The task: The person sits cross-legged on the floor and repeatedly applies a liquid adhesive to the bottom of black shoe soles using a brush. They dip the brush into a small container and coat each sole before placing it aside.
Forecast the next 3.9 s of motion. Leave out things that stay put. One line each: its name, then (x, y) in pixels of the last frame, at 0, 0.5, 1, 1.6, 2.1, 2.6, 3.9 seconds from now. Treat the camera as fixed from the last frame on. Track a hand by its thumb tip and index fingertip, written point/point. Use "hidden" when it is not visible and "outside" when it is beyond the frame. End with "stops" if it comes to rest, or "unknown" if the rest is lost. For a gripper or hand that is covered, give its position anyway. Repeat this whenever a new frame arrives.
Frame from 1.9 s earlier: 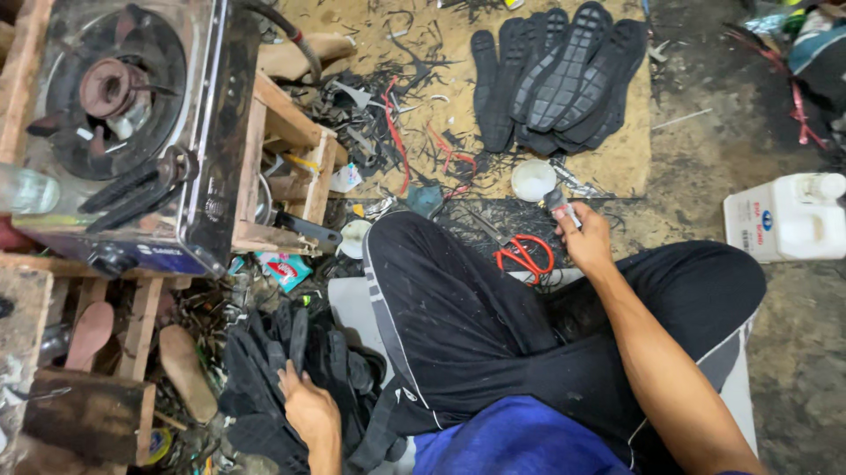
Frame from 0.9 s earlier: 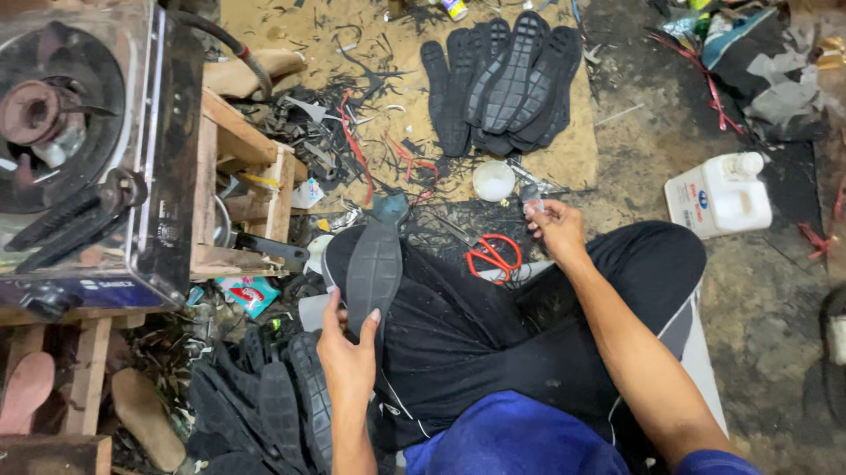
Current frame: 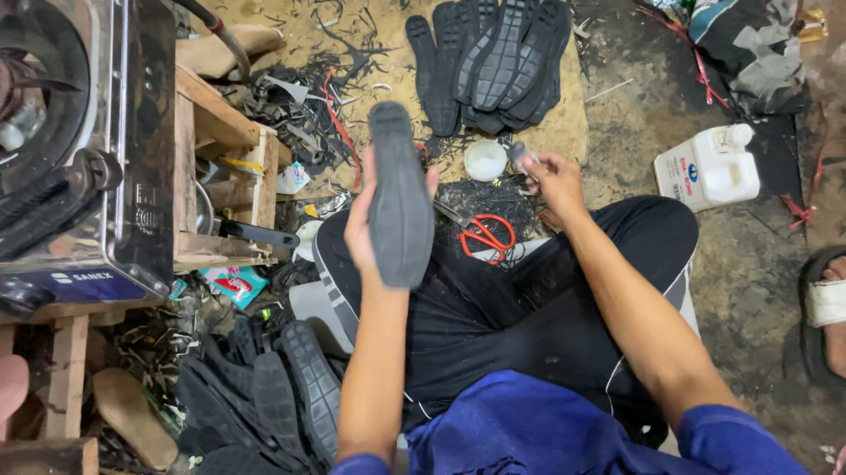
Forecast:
small glue brush: (524, 158) (483, 158) (513, 134) (510, 139) (492, 159) (528, 151) (482, 279)
black rubber shoe sole: (399, 198) (411, 176) (418, 179) (426, 222) (422, 219) (454, 216) (477, 196)
left hand: (367, 188)/(371, 143) (384, 161)/(387, 133) (397, 166)/(406, 135) (400, 215)/(410, 175) (400, 214)/(409, 179) (430, 208)/(441, 169) (453, 191)/(470, 151)
right hand: (520, 154)/(522, 153) (476, 156)/(480, 150) (511, 125)/(509, 129) (501, 135)/(506, 133) (488, 160)/(492, 151) (530, 162)/(532, 155) (482, 288)/(486, 273)

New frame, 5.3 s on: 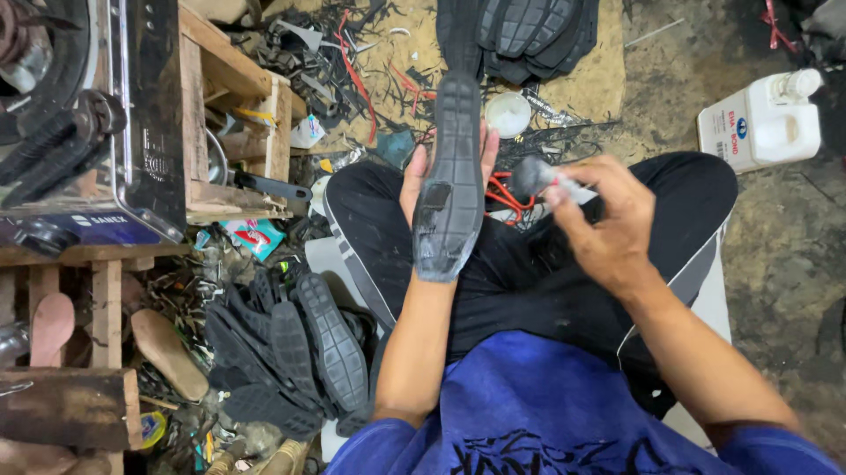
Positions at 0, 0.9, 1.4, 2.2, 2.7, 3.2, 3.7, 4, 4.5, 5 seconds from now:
small glue brush: (550, 181) (510, 216) (540, 176) (547, 176) (557, 142) (560, 151) (508, 205) (497, 216) (502, 204) (461, 276)
black rubber shoe sole: (451, 178) (475, 196) (477, 209) (472, 225) (484, 231) (479, 231) (484, 226) (487, 220) (490, 213) (473, 190)
left hand: (422, 147)/(447, 120) (453, 174)/(487, 131) (447, 197)/(487, 151) (447, 217)/(486, 151) (457, 229)/(504, 161) (448, 230)/(491, 160) (440, 184)/(500, 160) (430, 182)/(502, 155) (418, 176)/(494, 141) (413, 160)/(473, 128)
right hand: (547, 189)/(558, 172) (519, 224)/(523, 212) (536, 203)/(537, 187) (556, 177)/(564, 164) (554, 156)/(567, 138) (557, 166)/(567, 150) (514, 211)/(518, 194) (511, 222)/(511, 203) (494, 230)/(496, 217) (480, 275)/(474, 259)

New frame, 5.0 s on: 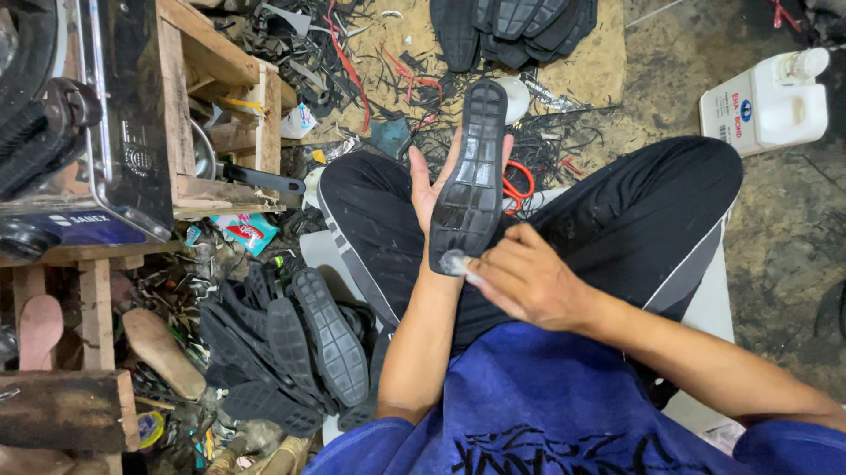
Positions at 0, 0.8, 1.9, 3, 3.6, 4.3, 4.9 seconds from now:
small glue brush: (464, 268) (501, 187) (583, 132) (573, 135) (581, 130) (521, 147) (536, 143)
black rubber shoe sole: (472, 178) (474, 208) (479, 112) outside stops
black rubber shoe sole: (330, 336) (330, 336) (330, 336) (330, 336) (330, 336) (330, 336) (332, 302)
left hand: (410, 148)/(473, 113) (407, 169)/(482, 130) (434, 65)/(481, 54) (353, 265)/(334, 247) (266, 308)/(247, 294) (357, 262)/(334, 244) (334, 297)/(306, 286)
right hand: (483, 267)/(478, 250) (508, 196)/(507, 181) (575, 128)/(584, 119) (567, 136)/(571, 130) (576, 131)/(587, 122) (511, 143)/(508, 138) (534, 134)/(530, 129)

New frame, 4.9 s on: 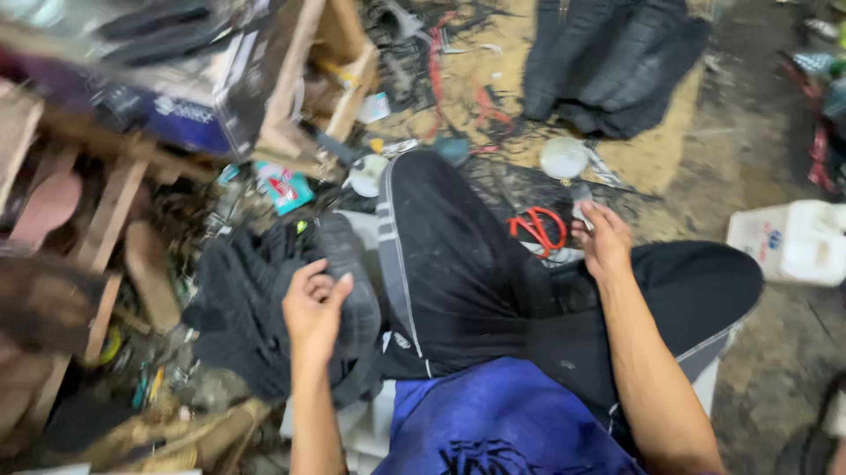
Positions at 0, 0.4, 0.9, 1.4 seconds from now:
small glue brush: (583, 208) (574, 157) (568, 153) (584, 164)
black rubber shoe sole: (349, 284) (406, 202) (452, 186) (432, 223)
left hand: (350, 280)/(326, 260) (375, 192)/(405, 159) (430, 185)/(454, 142) (392, 217)/(383, 177)
right hand: (584, 199)/(582, 194) (562, 152)/(573, 147) (563, 150)/(570, 143) (576, 160)/(587, 153)

